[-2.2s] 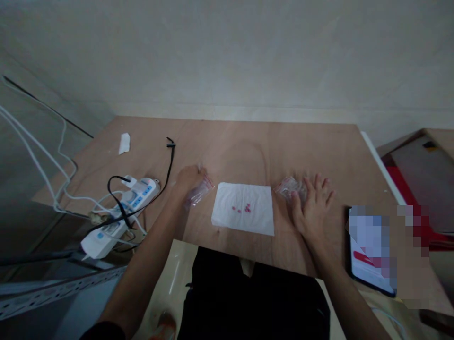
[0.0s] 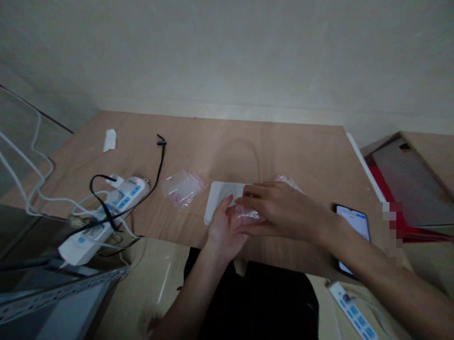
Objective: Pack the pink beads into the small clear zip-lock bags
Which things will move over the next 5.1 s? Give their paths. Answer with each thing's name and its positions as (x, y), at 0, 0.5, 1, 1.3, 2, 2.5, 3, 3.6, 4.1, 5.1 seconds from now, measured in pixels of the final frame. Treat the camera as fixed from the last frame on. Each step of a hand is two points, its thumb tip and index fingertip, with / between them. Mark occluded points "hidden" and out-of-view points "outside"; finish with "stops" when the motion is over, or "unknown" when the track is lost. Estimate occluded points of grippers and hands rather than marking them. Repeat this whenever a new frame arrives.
small clear zip-lock bag: (248, 213) (247, 203) (247, 191) (283, 183) (295, 199) stops
small clear zip-lock bag: (182, 187) (182, 187) (182, 187) (182, 187) (182, 187) (187, 190) (186, 189) (210, 213) (248, 220) (256, 228)
right hand: (238, 231)/(238, 212) (226, 186)/(233, 212) (246, 206)/(247, 190) (282, 190)/(290, 175) (280, 193)/(293, 176) (281, 194)/(292, 178) (285, 194)/(297, 178) (221, 214)/(211, 206) (253, 219)/(257, 239) (244, 254)/(245, 216)

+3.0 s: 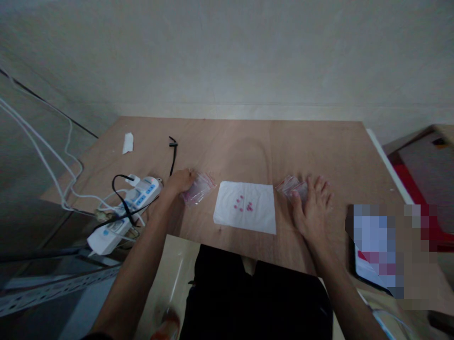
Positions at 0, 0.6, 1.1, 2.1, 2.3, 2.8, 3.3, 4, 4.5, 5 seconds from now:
small clear zip-lock bag: (196, 188) (215, 209) (253, 218) (260, 225) (257, 221) (236, 210) (204, 194) (286, 188) (293, 193) (293, 193)
small clear zip-lock bag: hidden (196, 188) (196, 188) (196, 188) (196, 188) (196, 188) (196, 188) (196, 188) (204, 190) (182, 181)
left hand: (193, 174)/(191, 180) (227, 210)/(227, 217) (240, 228)/(238, 239) (248, 221)/(242, 243) (240, 212)/(233, 235) (250, 196)/(251, 197) (245, 192)/(243, 200) (253, 189)/(250, 196) (203, 174)/(200, 183) (186, 180)/(179, 194)
right hand: (295, 194)/(308, 178) (228, 213)/(219, 205) (260, 218)/(265, 238) (251, 252)/(252, 215) (257, 245)/(256, 212) (254, 210)/(257, 213) (263, 205)/(253, 189) (293, 198)/(297, 184) (293, 198)/(306, 180) (289, 206)/(284, 191)

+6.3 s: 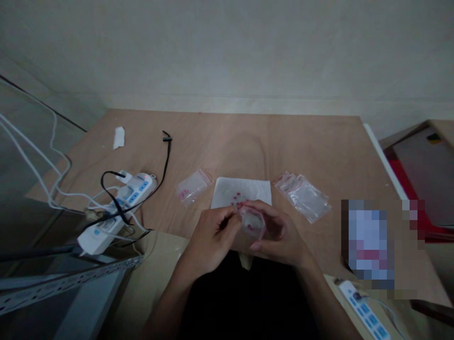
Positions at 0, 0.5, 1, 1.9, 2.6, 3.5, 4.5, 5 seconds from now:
small clear zip-lock bag: (252, 222) (244, 210) (241, 208) (288, 186) (308, 197) stops
small clear zip-lock bag: (194, 187) (194, 187) (194, 187) (194, 187) (202, 188) (205, 194) (258, 218) (245, 210)
left hand: (239, 214)/(234, 234) (241, 192)/(247, 196) (245, 190)/(248, 201) (239, 183)/(238, 187) (206, 170)/(200, 180) (214, 188)/(205, 205) (240, 214)/(237, 232) (237, 189)/(246, 191)
right hand: (248, 250)/(244, 206) (246, 214)/(240, 206) (249, 204)/(250, 203) (290, 193)/(298, 179) (298, 194)/(317, 177) (226, 200)/(223, 195) (245, 251)/(245, 203) (244, 215)/(243, 203)

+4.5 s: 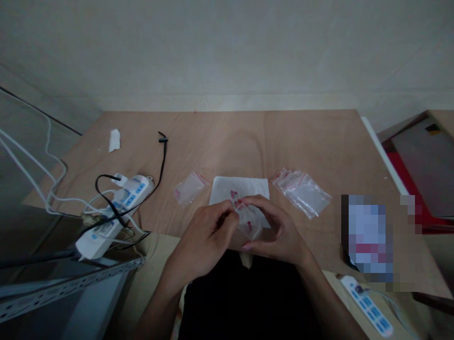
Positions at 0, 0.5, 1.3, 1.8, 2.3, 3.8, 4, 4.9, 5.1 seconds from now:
small clear zip-lock bag: (250, 219) (238, 210) (300, 169) (285, 182) (308, 199) (308, 199) (308, 199) hidden hidden
small clear zip-lock bag: (190, 188) (190, 188) (190, 188) (190, 188) (198, 185) (248, 235) (248, 232) (226, 218) (218, 213)
left hand: (236, 214)/(233, 232) (233, 188)/(241, 190) (233, 180)/(234, 193) (236, 182)/(236, 188) (198, 176)/(195, 183) (236, 220)/(232, 238) (237, 223)/(232, 243) (241, 193)/(251, 208) (236, 186)/(244, 202)
right hand: (240, 251)/(240, 203) (240, 214)/(239, 203) (296, 176)/(306, 153) (289, 192)/(298, 175) (293, 191)/(310, 173) (241, 262)/(240, 206) (244, 264)/(240, 213) unknown

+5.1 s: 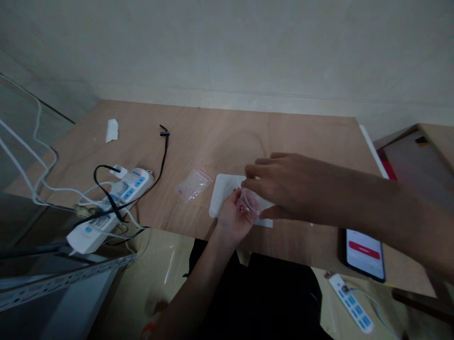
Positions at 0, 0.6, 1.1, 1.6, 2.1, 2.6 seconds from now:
small clear zip-lock bag: (255, 203) (297, 183) (304, 188) stops
small clear zip-lock bag: (194, 184) (194, 184) (199, 181) (202, 179) (203, 181) (240, 224)
left hand: (242, 183)/(249, 200) (243, 178)/(242, 185) (213, 169)/(209, 179) (196, 176)/(196, 180) (196, 172)/(193, 179) (238, 220)/(241, 231)
right hand: (250, 213)/(253, 197) (294, 195)/(298, 181) (294, 195)/(304, 180) (303, 196)/(318, 178) (311, 200)/(315, 185) (236, 220)/(223, 227)

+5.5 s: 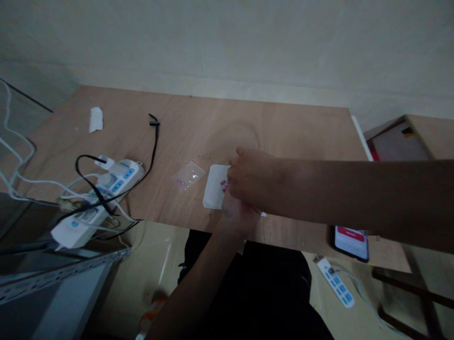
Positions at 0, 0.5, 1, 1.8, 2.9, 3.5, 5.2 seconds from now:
small clear zip-lock bag: hidden (290, 166) (308, 180) (287, 166) (302, 176) stops
small clear zip-lock bag: (187, 176) (187, 176) (187, 176) (187, 176) hidden (197, 166) (261, 198)
right hand: (233, 177)/(235, 193) (270, 184)/(268, 156) (283, 188)/(300, 159) (282, 174)/(299, 162) (292, 175)/(304, 163) (306, 178)/(304, 167) (253, 208)/(245, 194)

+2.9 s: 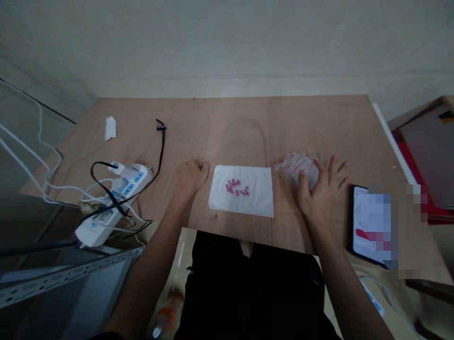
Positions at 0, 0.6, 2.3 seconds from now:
small clear zip-lock bag: hidden (200, 169) (263, 203)
left hand: (205, 164)/(199, 171) (202, 167)/(203, 172) (230, 178)/(247, 184)
right hand: (301, 174)/(314, 160) (314, 177)/(313, 164) (255, 211)/(246, 196)

